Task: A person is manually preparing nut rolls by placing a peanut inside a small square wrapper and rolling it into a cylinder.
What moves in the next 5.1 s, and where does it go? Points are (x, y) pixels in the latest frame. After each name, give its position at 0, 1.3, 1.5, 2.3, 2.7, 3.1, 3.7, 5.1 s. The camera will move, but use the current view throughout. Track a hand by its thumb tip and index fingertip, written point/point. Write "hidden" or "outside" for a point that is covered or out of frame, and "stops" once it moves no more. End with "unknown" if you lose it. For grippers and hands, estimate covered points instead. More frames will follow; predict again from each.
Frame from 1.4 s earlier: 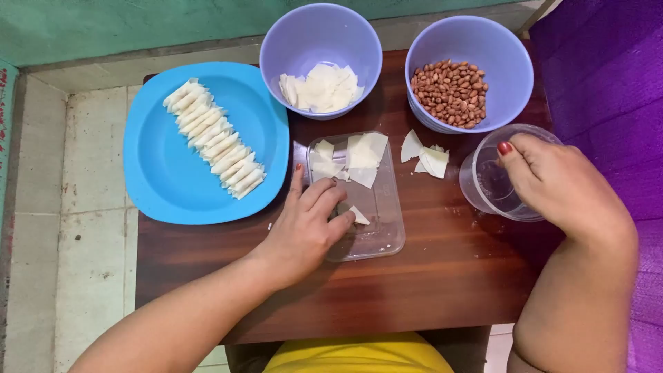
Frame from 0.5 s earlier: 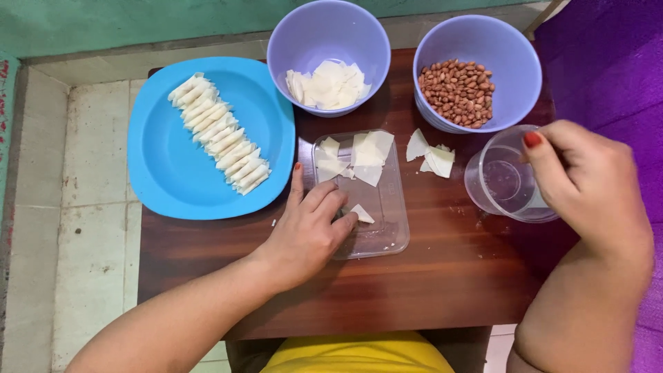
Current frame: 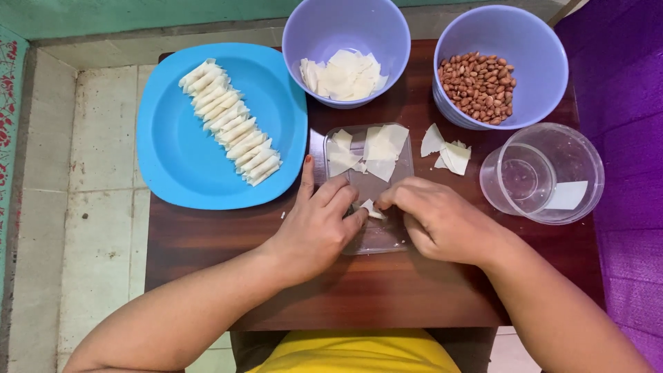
small white rolled wrapper: (372, 210) (373, 210) (372, 209) (370, 209) (372, 210) (382, 214) (387, 217) (376, 205)
left hand: (357, 218)/(362, 214) (358, 218)/(364, 212) (362, 215)/(365, 209) (363, 207)/(366, 202) (363, 202)/(364, 199) (371, 218)/(373, 220) (372, 227)/(377, 230) (369, 210)/(374, 208)
right hand: (412, 208)/(383, 207) (410, 205)/(376, 200) (412, 198)/(381, 192) (377, 208)/(376, 203) (380, 206)/(378, 204) (372, 243)/(373, 188) (368, 234)/(370, 209) (395, 234)/(383, 185)

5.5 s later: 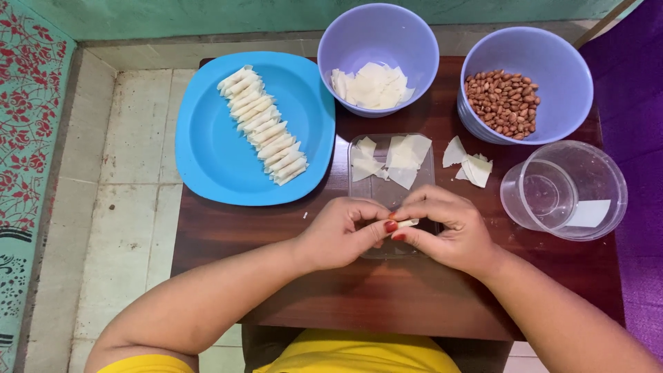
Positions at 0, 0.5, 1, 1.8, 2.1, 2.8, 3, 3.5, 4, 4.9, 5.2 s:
small white rolled wrapper: (405, 223) (403, 215) (408, 217) (393, 202) (401, 219) (406, 215) (406, 218) (401, 212) (399, 210) (268, 130) hidden
left hand: (393, 222)/(393, 233) (403, 239)/(399, 187) (393, 220)/(401, 213) (383, 204)/(394, 206) (391, 224)/(398, 221) (396, 226)/(405, 212) (391, 222)/(401, 213) (389, 215)/(397, 207) (388, 212)/(395, 207) (268, 137)/(267, 130) (257, 130)/(258, 128)
right hand: (391, 231)/(393, 217) (400, 216)/(402, 213) (401, 223)/(398, 219) (399, 220)/(401, 190) (397, 223)/(394, 204) (402, 216)/(398, 212) (400, 220)/(396, 218) (438, 210)/(391, 217) (442, 208)/(394, 212) (445, 205)/(396, 211) (449, 204)/(398, 209)

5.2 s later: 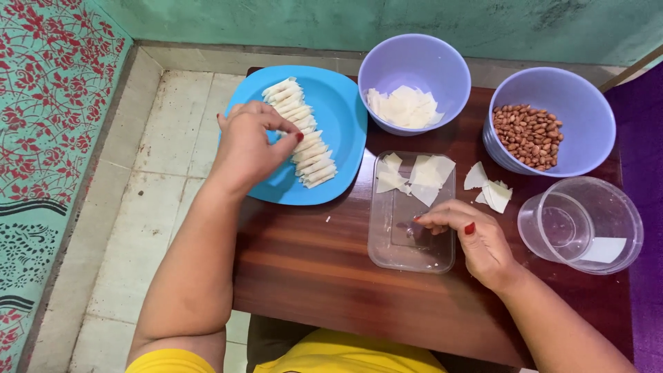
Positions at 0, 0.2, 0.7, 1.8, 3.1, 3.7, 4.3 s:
small stack of white wrappers: hidden hidden hidden hidden (381, 109) (399, 89) (429, 154)
left hand: (294, 137)/(295, 135) (245, 75)/(240, 66) (223, 88)/(230, 86) (299, 138)/(302, 134) (408, 194)/(410, 194) (408, 194)/(410, 193) (376, 172)/(387, 172)
right hand: (470, 223)/(419, 224) (458, 222)/(427, 212) (427, 209)/(425, 215) (421, 210)/(421, 216) (378, 100)/(381, 83) (414, 83)/(403, 53) (430, 183)/(411, 160)

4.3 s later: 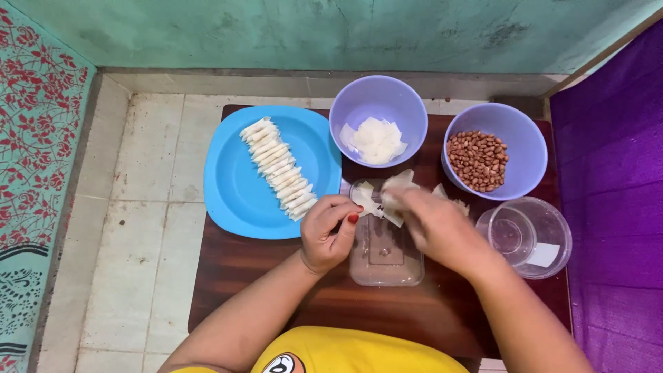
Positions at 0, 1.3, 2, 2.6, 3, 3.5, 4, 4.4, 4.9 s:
left hand: (354, 212)/(363, 210) (380, 224)/(381, 221) (374, 217)/(376, 213) (379, 224)/(382, 214) (379, 225)/(382, 214) (378, 226)/(384, 212) (360, 222)/(368, 213) (374, 264)/(380, 253) (383, 268)/(381, 252)
right hand: (401, 212)/(383, 193) (399, 201)/(396, 199) (403, 194)/(403, 191) (397, 212)/(398, 204) (403, 202)/(398, 200) (410, 196)/(404, 196) (433, 260)/(403, 241) (418, 270)/(394, 240) (429, 266)/(401, 240)

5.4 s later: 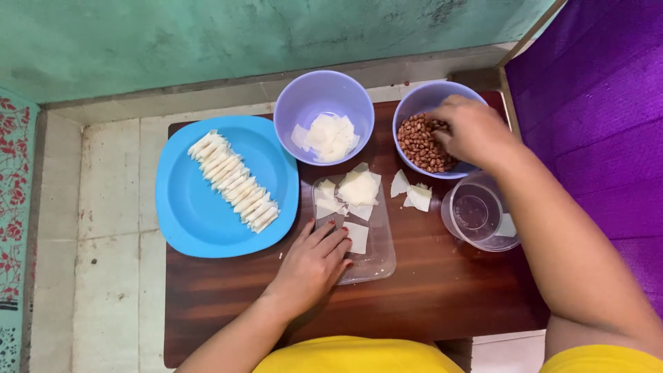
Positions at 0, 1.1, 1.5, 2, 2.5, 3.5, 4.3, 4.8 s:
left hand: (348, 259)/(350, 242) (352, 260)/(354, 241) (357, 260)/(355, 239) (354, 253)/(354, 231) (359, 256)/(353, 243) (357, 240)/(353, 235) stops
right hand: (437, 137)/(427, 115) (424, 139)/(408, 132) (420, 140)/(416, 135) (425, 181)/(417, 182) (367, 243)/(369, 238) (359, 249)/(363, 241) (364, 241)/(366, 243) (361, 247)/(365, 241)

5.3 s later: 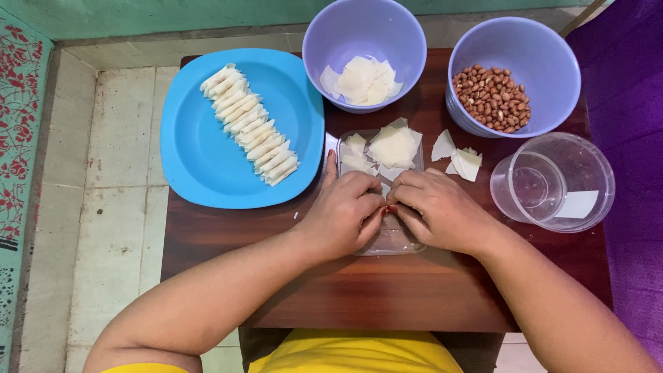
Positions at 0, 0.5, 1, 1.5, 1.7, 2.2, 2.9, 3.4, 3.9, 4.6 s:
right hand: (393, 208)/(398, 208) (396, 211)/(403, 211) (393, 214)/(395, 211) (390, 212)/(392, 206) (390, 211)/(394, 206) (392, 208)/(392, 205) (398, 200)/(389, 196) (392, 208)/(394, 199) stops

